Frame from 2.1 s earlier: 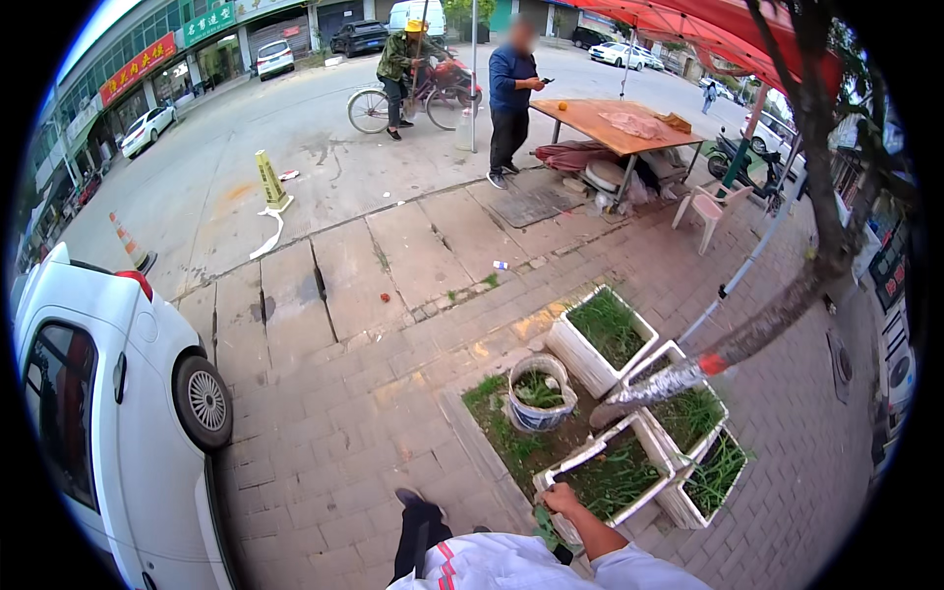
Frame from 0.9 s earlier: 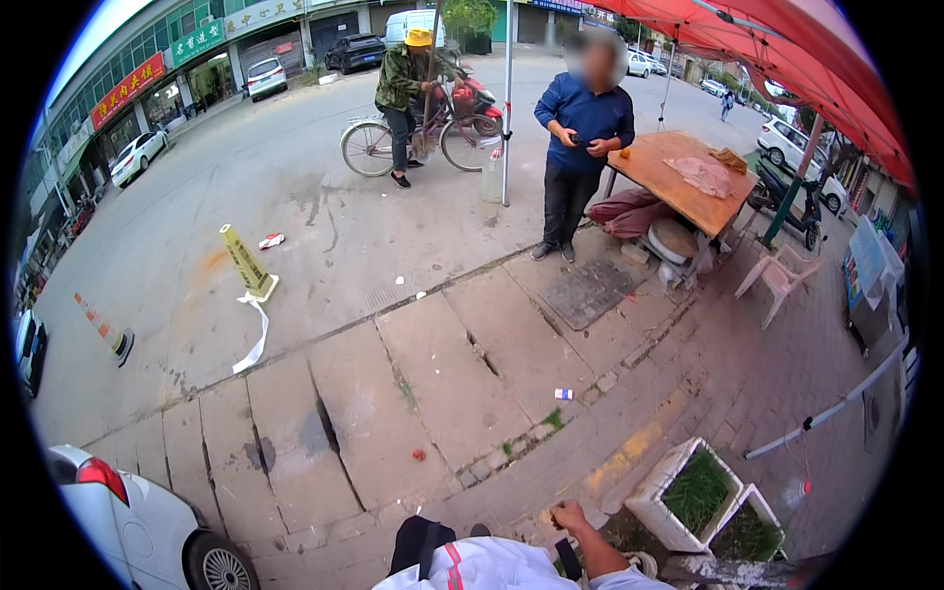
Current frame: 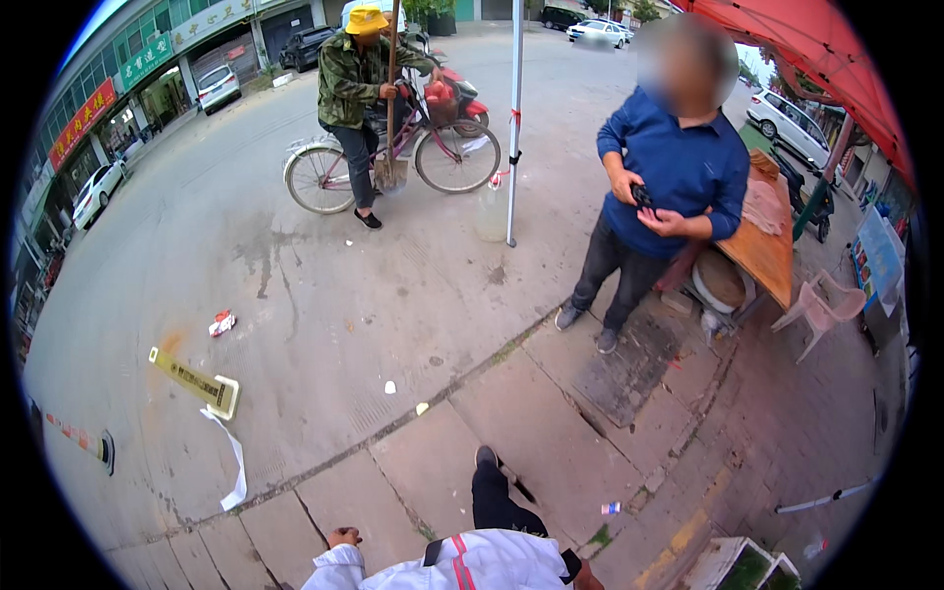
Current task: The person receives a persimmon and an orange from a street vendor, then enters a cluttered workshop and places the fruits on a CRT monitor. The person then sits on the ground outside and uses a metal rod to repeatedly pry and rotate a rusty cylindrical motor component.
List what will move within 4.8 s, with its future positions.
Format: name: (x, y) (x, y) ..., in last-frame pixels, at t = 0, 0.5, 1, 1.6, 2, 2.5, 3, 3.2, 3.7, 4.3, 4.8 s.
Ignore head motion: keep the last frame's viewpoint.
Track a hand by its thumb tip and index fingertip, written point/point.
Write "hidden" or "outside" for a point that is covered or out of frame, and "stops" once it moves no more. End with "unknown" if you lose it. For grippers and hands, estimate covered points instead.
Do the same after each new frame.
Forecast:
pink peach: hidden hidden (415, 69) (415, 69) (415, 69) (413, 70) (433, 64) (438, 62) (438, 65) (439, 71) (412, 86)
left hand: (354, 533)/(353, 532) (372, 444)/(367, 444) (347, 314)/(347, 319) (369, 266)/(368, 270) (360, 252)/(360, 255) (353, 216)/(353, 220) (378, 180)/(378, 185) (395, 157)/(396, 163) (427, 90)/(434, 102) (435, 87)/(443, 99) (403, 98)/(413, 108)
right hand: (563, 562)/(565, 560) (540, 337)/(541, 342) (504, 296)/(510, 302) (433, 119)/(442, 116) (416, 95)/(433, 80) (416, 94)/(433, 80) (444, 78)/(443, 85) (446, 76)/(452, 83) (438, 87)/(453, 81) (438, 94)/(450, 84) (427, 84)/(433, 67)

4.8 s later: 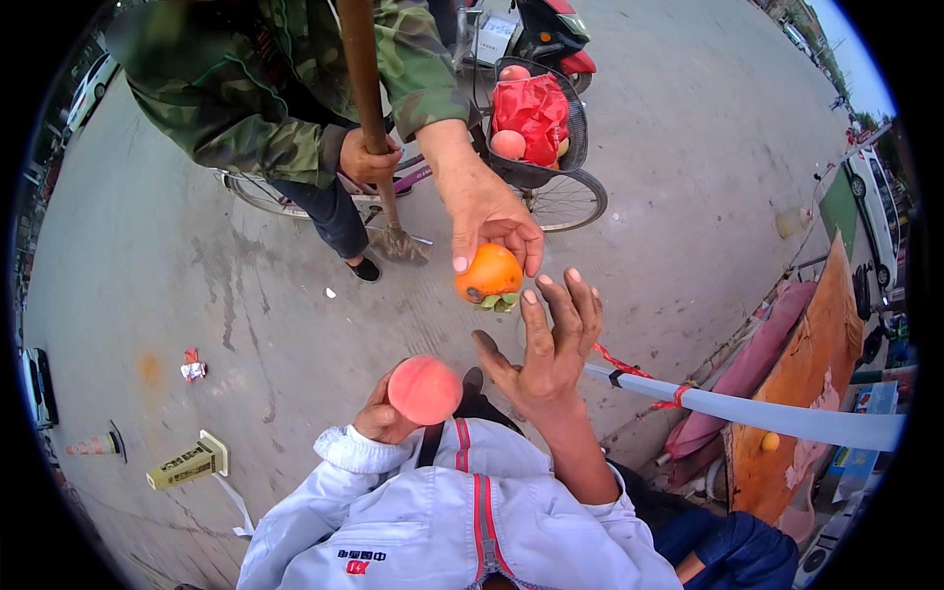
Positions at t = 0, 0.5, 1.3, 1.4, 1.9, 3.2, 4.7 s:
pink peach: (425, 389) (386, 382) (416, 332) (433, 338) (482, 526) outside hidden
orange persimmon: (488, 274) (461, 276) (572, 403) (567, 435) outside outside hidden
left hand: (391, 415)/(427, 360) (363, 412)/(397, 357) (366, 330)/(441, 311) (380, 327)/(448, 314) (465, 464)/(491, 460) outside unknown
right hand: (493, 328)/(541, 289) (477, 298)/(516, 263) (585, 440)/(565, 367) (557, 466)/(556, 400) outside/(498, 581) outside unknown

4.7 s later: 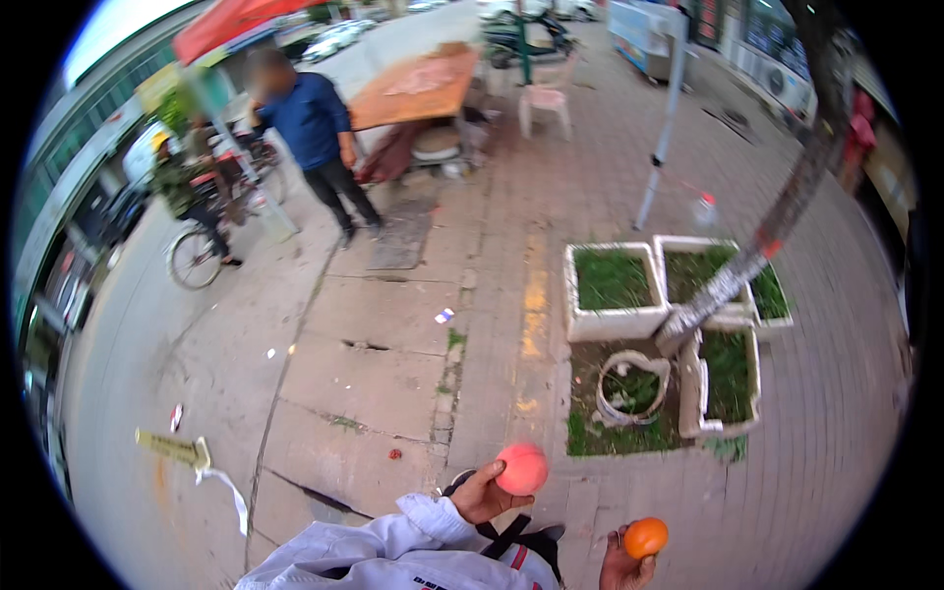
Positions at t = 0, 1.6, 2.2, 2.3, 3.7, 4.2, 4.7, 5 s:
pink peach: (521, 469) (432, 530) outside outside (817, 490) (858, 465) hidden hidden
orange persimmon: (645, 538) (608, 532) outside outside hidden hidden hidden hidden
left hand: (499, 461)/(528, 455) (407, 536)/(432, 513) outside/(513, 583) outside/(516, 583) (824, 478)/(817, 482) (865, 453)/(857, 459) unknown
right hand: (649, 557)/(651, 528) (620, 545)/(608, 519) outside/(666, 588) outside/(669, 587) unknown

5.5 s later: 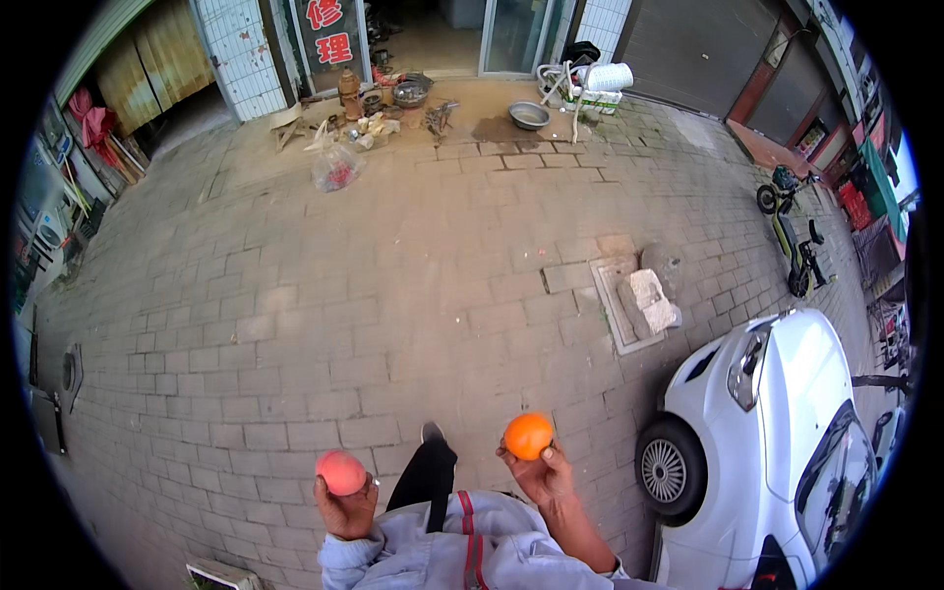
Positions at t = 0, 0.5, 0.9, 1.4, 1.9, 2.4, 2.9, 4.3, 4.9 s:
pink peach: (341, 472) (387, 191) (389, 111) (443, 37) (453, 1) outside outside outside outside
orange persimmon: (528, 435) (540, 200) (522, 87) (521, 44) (514, 13) outside outside outside outside
left hand: (314, 477)/(336, 461) (364, 184)/(382, 191) (376, 102)/(388, 112) (431, 33)/(441, 42) outside/(456, 5) outside outside outside outside
right hand: (547, 454)/(531, 423) (554, 201)/(540, 201) (533, 82)/(522, 90) (527, 39)/(522, 47) (519, 8)/(513, 16) outside/(485, 1) outside outside outside

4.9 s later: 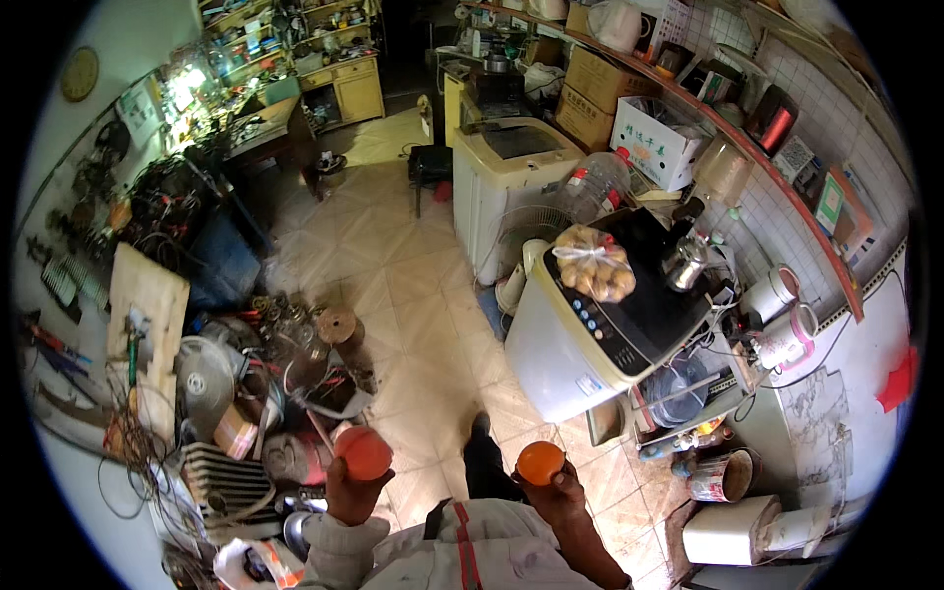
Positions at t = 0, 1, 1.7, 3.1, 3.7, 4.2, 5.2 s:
pink peach: (363, 453) (462, 134) (518, 153) (522, 145) (522, 145) (522, 145) hidden
orange persimmon: (541, 463) (489, 179) (520, 157) (534, 164) (536, 157) (537, 157) hidden
left hand: (334, 463)/(357, 439) (457, 132)/(462, 141) (521, 154)/(520, 154) (469, 135)/(472, 137) (469, 135)/(472, 138) (475, 139)/(478, 142) (563, 323)/(568, 333)
right hand: (558, 476)/(539, 449) (491, 171)/(494, 178) (522, 146)/(529, 161) (529, 158)/(541, 163) (529, 155)/(544, 154) (519, 166)/(539, 166) (444, 404)/(435, 423)

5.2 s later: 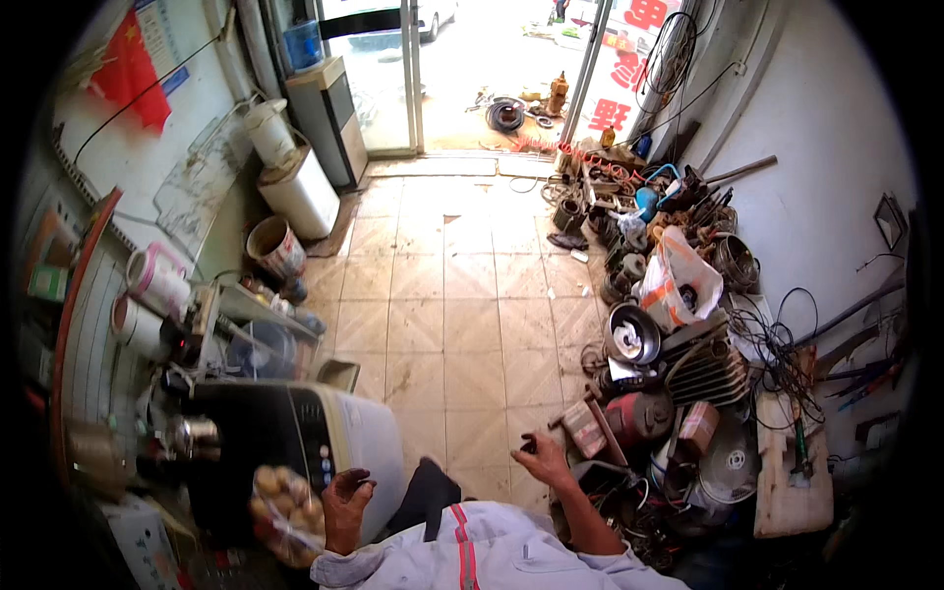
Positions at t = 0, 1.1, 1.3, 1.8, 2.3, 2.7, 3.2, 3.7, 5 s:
left hand: (367, 488)/(364, 476) (439, 132)/(435, 134) (450, 114)/(447, 116) (461, 67)/(459, 68) (467, 44)/(464, 47) (456, 39)/(453, 43) (453, 25)/(452, 28) (475, 16)/(473, 19) (524, 7)/(524, 9)
right hand: (513, 454)/(525, 438) (527, 159)/(534, 163) (519, 142)/(525, 146) (527, 177)/(529, 185) (533, 104)/(533, 107) (524, 94)/(525, 97) (509, 66)/(510, 71) (508, 69)/(508, 73) (531, 44)/(530, 47)

